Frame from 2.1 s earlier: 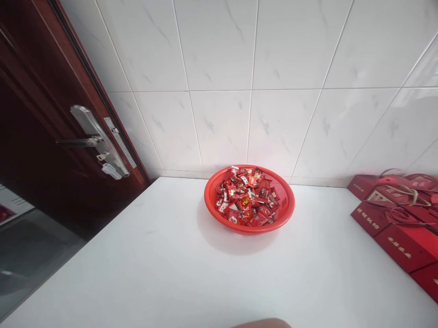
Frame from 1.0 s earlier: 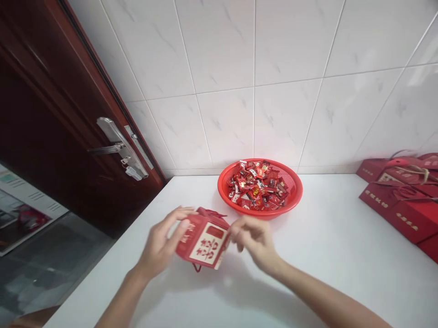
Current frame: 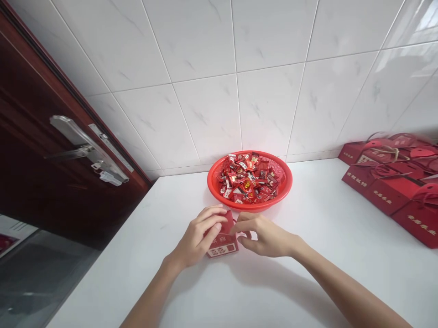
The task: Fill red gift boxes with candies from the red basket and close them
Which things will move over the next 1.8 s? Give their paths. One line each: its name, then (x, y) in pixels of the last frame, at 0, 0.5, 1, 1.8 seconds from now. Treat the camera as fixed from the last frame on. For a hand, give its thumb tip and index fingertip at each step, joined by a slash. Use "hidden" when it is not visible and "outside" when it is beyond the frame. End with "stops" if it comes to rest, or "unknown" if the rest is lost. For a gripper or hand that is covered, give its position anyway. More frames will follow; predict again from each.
red gift box with cord handle: (222, 237) (223, 259) (236, 266) (255, 263)
left hand: (219, 223)/(229, 225) (221, 226)/(231, 220) (243, 220)/(251, 221) (249, 235)/(255, 228)
right hand: (241, 238)/(229, 240) (239, 253)/(231, 265) (240, 255)/(242, 257) (268, 247)/(268, 253)

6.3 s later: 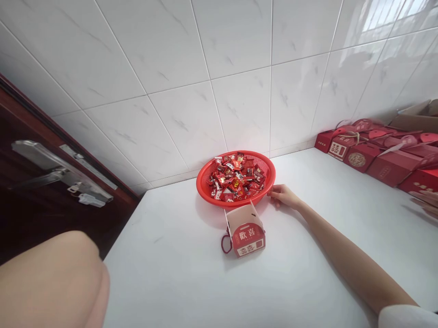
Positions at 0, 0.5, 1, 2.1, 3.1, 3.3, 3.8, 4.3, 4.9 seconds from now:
handful of red wrapped candies: hidden hidden hidden (238, 167) (253, 161) stops
right hand: (265, 195)/(267, 197) (273, 171)/(275, 177) (244, 166)/(244, 159) (241, 164)/(240, 165) (249, 160)/(251, 160) (249, 159)/(253, 159) (253, 160)/(256, 158) stops

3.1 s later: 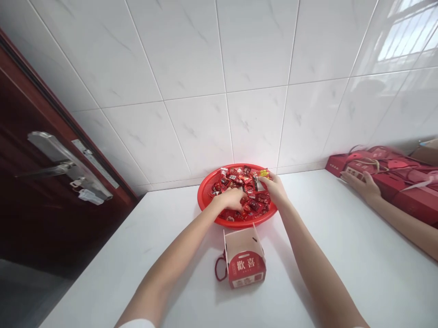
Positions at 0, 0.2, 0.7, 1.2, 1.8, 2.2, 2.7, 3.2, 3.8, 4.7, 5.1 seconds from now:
handful of red wrapped candies: (261, 179) (261, 178) (266, 177) (263, 178) (264, 178) (265, 177) (265, 177) (265, 178) (270, 174) stops
left hand: (242, 213)/(247, 204) (247, 214)/(248, 206) (247, 188)/(246, 185) (235, 177)/(235, 176) (230, 180)/(230, 176) (237, 185)/(242, 183) (241, 213)/(249, 194) (248, 204)/(238, 201) (248, 203)/(255, 186) (255, 188)/(254, 184) (258, 192)/(256, 190)
right hand: (257, 176)/(259, 176) (257, 175)/(260, 175) (261, 177)/(264, 175) (260, 178)/(263, 177) (261, 178)/(263, 176) (262, 179)/(264, 177) (261, 178)/(262, 175) (261, 178)/(263, 175) (267, 175)/(271, 173) stops

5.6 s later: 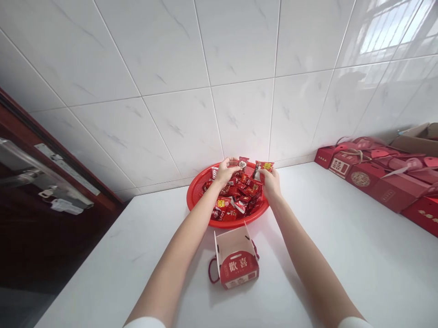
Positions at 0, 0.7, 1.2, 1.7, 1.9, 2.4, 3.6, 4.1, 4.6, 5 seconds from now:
handful of red wrapped candies: (264, 169) (260, 169) (261, 167) (263, 167) (263, 167) (262, 168) (255, 170) (255, 170) (255, 170) (261, 168)
left hand: (240, 168)/(240, 161) (253, 171)/(252, 171) (247, 163)/(252, 167) (256, 190)/(253, 191) (254, 184)/(249, 186) (250, 162)/(243, 170) (249, 163)/(243, 172) (251, 162)/(247, 166) (253, 164)/(246, 169) (250, 175)/(249, 178)
right hand: (258, 169)/(262, 168) (249, 172)/(256, 166) (252, 168)/(258, 164) (255, 167)/(261, 164) (255, 167)/(261, 164) (254, 167)/(260, 164) (248, 171)/(252, 168) (247, 174)/(253, 167) (244, 173)/(250, 167) (252, 168)/(258, 165)

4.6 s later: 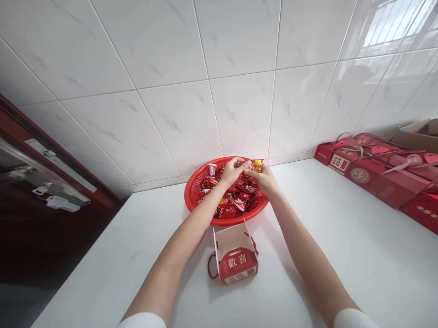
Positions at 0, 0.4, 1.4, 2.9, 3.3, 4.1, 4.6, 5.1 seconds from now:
left hand: (253, 161)/(245, 166) (249, 171)/(248, 175) (241, 169)/(238, 172) (238, 167)/(242, 168) (244, 164)/(241, 166) (242, 162)/(239, 155) (249, 166)/(244, 164) (248, 164)/(246, 160)
right hand: (243, 169)/(249, 164) (252, 164)/(258, 161) (252, 165)/(257, 162) (247, 166)/(251, 164) (246, 167)/(251, 163) (246, 168)/(252, 165) (244, 168)/(250, 164) (242, 170)/(247, 163)

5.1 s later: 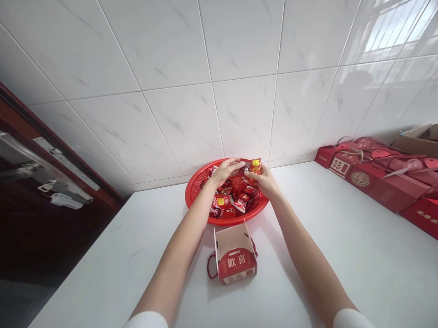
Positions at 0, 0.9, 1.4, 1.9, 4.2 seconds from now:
red gift box with cord handle: (235, 255) (235, 255) (235, 255) (235, 255) (235, 267)
handful of red wrapped candies: (251, 168) (226, 197) (227, 195) (231, 186) (233, 236)
left hand: (248, 165)/(246, 162) (215, 203)/(213, 201) (215, 202)/(211, 200) (222, 189)/(219, 188) (214, 290)/(212, 312)
right hand: (243, 172)/(247, 164) (228, 223)/(225, 200) (229, 216)/(225, 197) (230, 188)/(228, 182) (241, 230)/(229, 235)

